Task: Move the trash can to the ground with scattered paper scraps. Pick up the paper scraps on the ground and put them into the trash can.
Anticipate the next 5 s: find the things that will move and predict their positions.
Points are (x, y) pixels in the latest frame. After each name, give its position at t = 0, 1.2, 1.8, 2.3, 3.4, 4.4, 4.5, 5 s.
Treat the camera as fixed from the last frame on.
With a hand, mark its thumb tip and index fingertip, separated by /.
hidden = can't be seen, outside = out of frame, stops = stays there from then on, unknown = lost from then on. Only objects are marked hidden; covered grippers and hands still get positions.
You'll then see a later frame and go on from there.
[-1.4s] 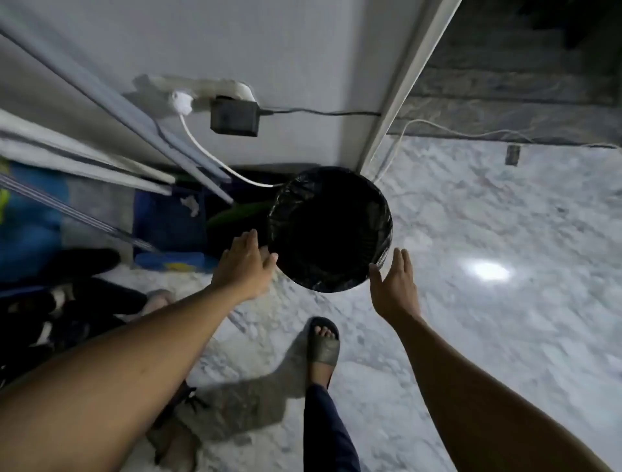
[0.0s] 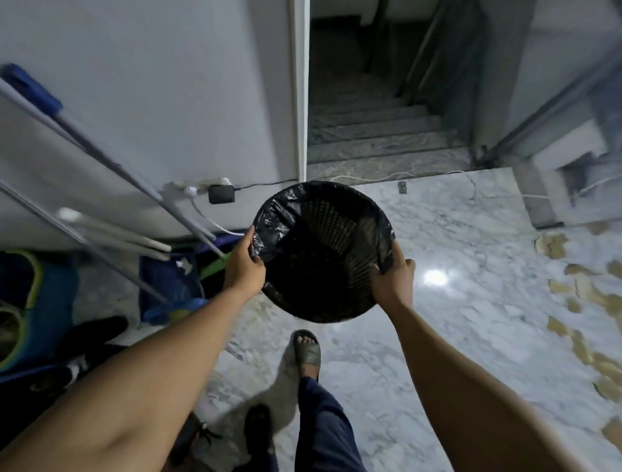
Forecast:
black mesh trash can with liner: (323, 251) outside outside outside outside outside stops
bunch of torn cardboard scraps: hidden hidden hidden hidden (597, 351) (605, 351) (609, 348) outside
bunch of torn cardboard scraps: hidden hidden hidden hidden outside outside outside (617, 388)
left hand: (254, 259)/(252, 227) outside outside outside outside (588, 349)/(594, 349) (596, 350)/(597, 347) (602, 354)/outside
right hand: (377, 268)/(389, 236) outside outside outside outside (618, 373)/outside outside (612, 391)/outside

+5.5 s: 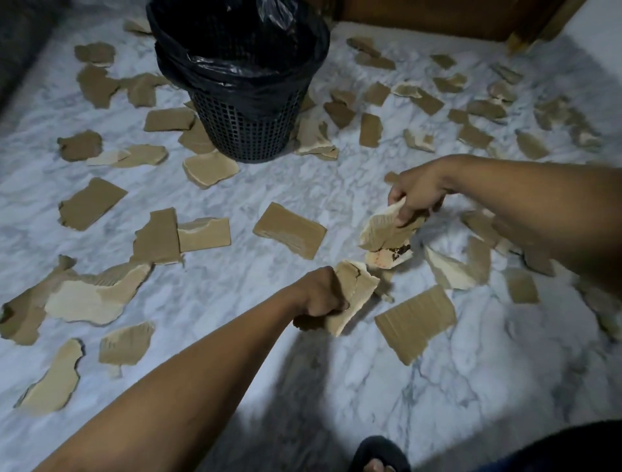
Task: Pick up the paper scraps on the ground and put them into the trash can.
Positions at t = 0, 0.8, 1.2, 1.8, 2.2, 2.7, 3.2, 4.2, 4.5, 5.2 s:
bunch of torn cardboard scraps: (345, 295) (393, 269) (359, 245) (308, 239) (327, 240) (330, 242) (192, 240) (125, 355) (69, 372) outside
bunch of torn cardboard scraps: (391, 234) (418, 307) (421, 298) (413, 271) (468, 248) (428, 236) (267, 201) (200, 332) (103, 293) (80, 324)
left hand: (345, 304)/(338, 289) (384, 277)/(376, 253) (352, 254)/(350, 244) (301, 253)/(304, 224) (328, 244)/(319, 235) (333, 248)/(318, 234) (208, 245)/(183, 225) (140, 362)/(130, 346) (91, 364)/(48, 355) outside
right hand: (397, 224)/(397, 218) (429, 333)/(411, 286) (427, 308)/(426, 283) (422, 281)/(430, 258) (454, 251)/(478, 258) (420, 251)/(447, 229) (271, 215)/(274, 207) (224, 335)/(225, 308) (123, 299)/(144, 265) (108, 331)/(109, 293)

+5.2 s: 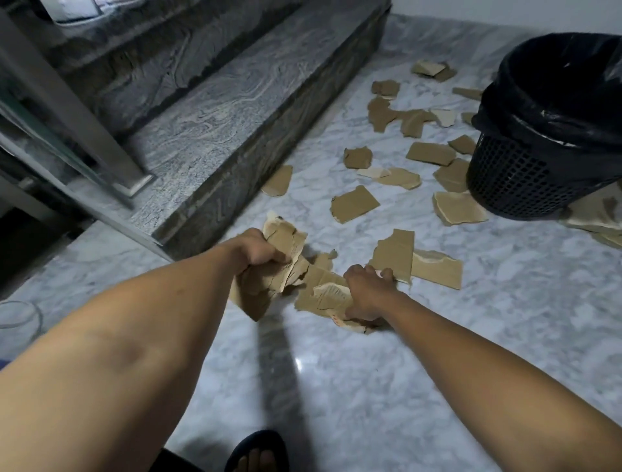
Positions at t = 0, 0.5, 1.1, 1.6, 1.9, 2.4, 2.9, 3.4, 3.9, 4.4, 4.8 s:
bunch of torn cardboard scraps: (272, 268) (315, 275) (319, 273) (310, 268) (256, 261) (364, 287) (325, 252) (286, 260) (349, 225) (573, 50) (524, 121)
bunch of torn cardboard scraps: (332, 299) (371, 303) (387, 252) (408, 271) (380, 288) (431, 294) (409, 280) (370, 294) (407, 226) outside (564, 132)
left hand: (296, 263)/(274, 254) (314, 280)/(302, 266) (317, 280)/(305, 263) (303, 273)/(291, 257) (265, 265)/(236, 253) (361, 297)/(354, 278) (346, 240)/(327, 230) (300, 244)/(271, 239) (376, 205)/(362, 200) outside outside
right hand: (342, 313)/(348, 282) (374, 331)/(384, 276) (374, 257)/(412, 240) (393, 278)/(417, 255) (363, 296)/(389, 271) (410, 300)/(432, 293) (396, 281)/(409, 272) (354, 293)/(376, 271) (412, 215)/(423, 216) outside outside

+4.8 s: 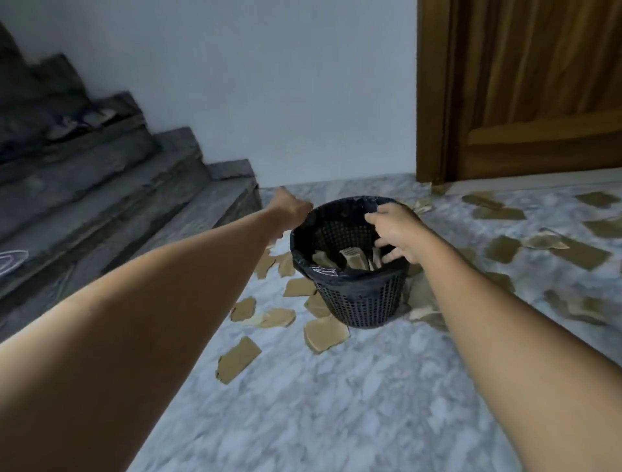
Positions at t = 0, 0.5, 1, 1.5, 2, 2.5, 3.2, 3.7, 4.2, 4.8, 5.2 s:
bunch of brown cardboard scraps: (237, 359) (231, 359) (225, 358) (218, 357) (196, 344) (200, 342) (265, 296) (288, 297) (311, 297) (273, 297) (270, 298)
bunch of brown and cream cardboard scraps: (272, 318) (272, 318) (272, 318) (263, 319) (257, 320) (237, 317) (307, 347) (292, 352) (278, 356) (291, 344) (279, 316)
left hand: (310, 204)/(289, 194) (274, 274)/(265, 260) (256, 345)/(259, 331) (216, 352)/(218, 345) (199, 346)/(192, 345) (207, 343)/(185, 334) (266, 299)/(268, 299) unknown
right hand: (366, 214)/(374, 209) (286, 238)/(283, 242) (269, 297)/(280, 292) (263, 323)/(270, 315) (246, 327)/(260, 319) (230, 320)/(243, 301) (296, 344)/(312, 327) unknown

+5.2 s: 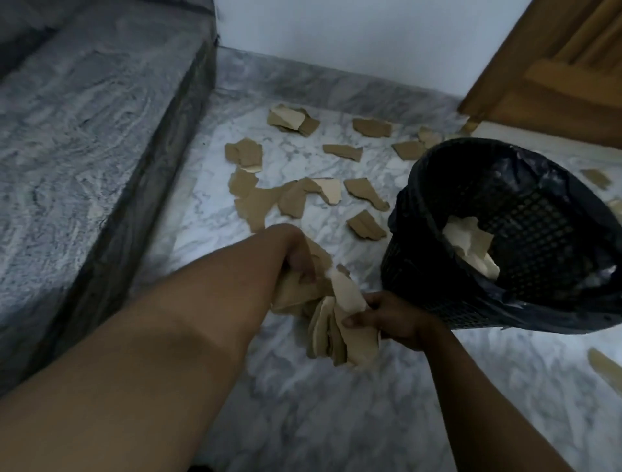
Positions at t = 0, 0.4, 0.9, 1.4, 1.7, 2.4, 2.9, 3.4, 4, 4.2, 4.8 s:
black mesh trash can with liner: (501, 238) (501, 238) (501, 238) (501, 238) (501, 238) (501, 238) (501, 238) (501, 238) (501, 238) (501, 238) (475, 251)
bunch of brown cardboard scraps: (303, 280) (283, 270) (312, 238) (300, 249) (279, 222) (320, 204) (325, 216) (327, 214) (351, 69) (467, 88) (458, 250)
bunch of brown and cream cardboard scraps: (342, 323) (342, 268) (337, 251) (345, 224) (327, 244) (317, 257) (321, 273) (324, 270) (443, 73) (532, 130) (487, 260)
left hand: (303, 280)/(288, 275) (281, 269)/(275, 277) (305, 218)/(293, 222) (299, 238)/(283, 225) (280, 217)/(277, 205) (330, 202)/(318, 197) (332, 213)/(319, 203) (319, 209)/(319, 214) (368, 72)/(344, 62) (509, 76)/(464, 76) (429, 190)/(405, 172)
right hand: (344, 321)/(339, 308) (346, 264)/(343, 259) (344, 239)/(356, 240) (361, 203)/(379, 211) (339, 226)/(367, 217) (315, 246)/(343, 237) (322, 267)/(338, 255) (337, 256)/(341, 249) (459, 56)/(473, 34) (553, 112)/(558, 108) (603, 242)/(601, 225)

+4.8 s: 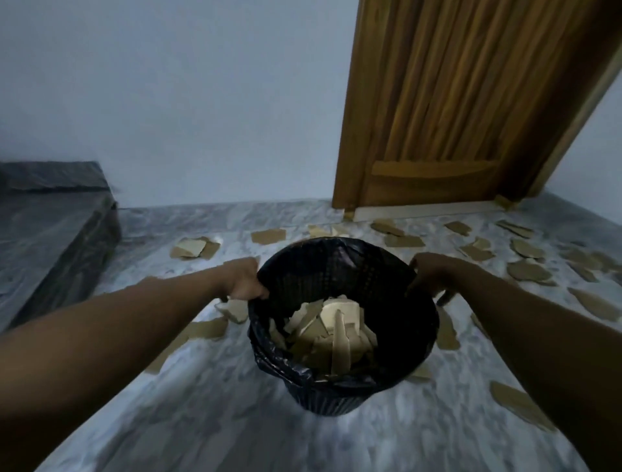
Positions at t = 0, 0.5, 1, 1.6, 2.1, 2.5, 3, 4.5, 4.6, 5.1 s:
black mesh trash can with liner: (340, 326) (359, 228) (412, 211) (381, 219) stops
bunch of tan cardboard scraps: hidden (354, 336) (354, 336) (354, 336) (355, 337) (356, 315) (360, 301) (383, 319) (394, 324) (399, 337)
bunch of tan cardboard scraps: hidden (394, 351) (394, 351) (394, 351) (390, 357) (389, 353) (407, 354) (438, 333) (436, 328) (455, 340)
left hand: (269, 292)/(255, 280) (308, 232)/(323, 232) (379, 227)/(382, 227) (357, 270)/(343, 267) (350, 316)/(343, 315) (348, 291)/(345, 305) (368, 297)/(350, 290) (389, 317)/(376, 304) (401, 327)/(399, 302) (409, 340)/(405, 312)
right hand: (409, 293)/(412, 279) (422, 218)/(422, 231) (419, 252)/(415, 249) (375, 281)/(378, 287) (375, 353)/(381, 307) (371, 332)/(379, 321) (390, 339)/(409, 345) (423, 327)/(458, 326) (419, 337)/(456, 322) (446, 345)/(460, 349)

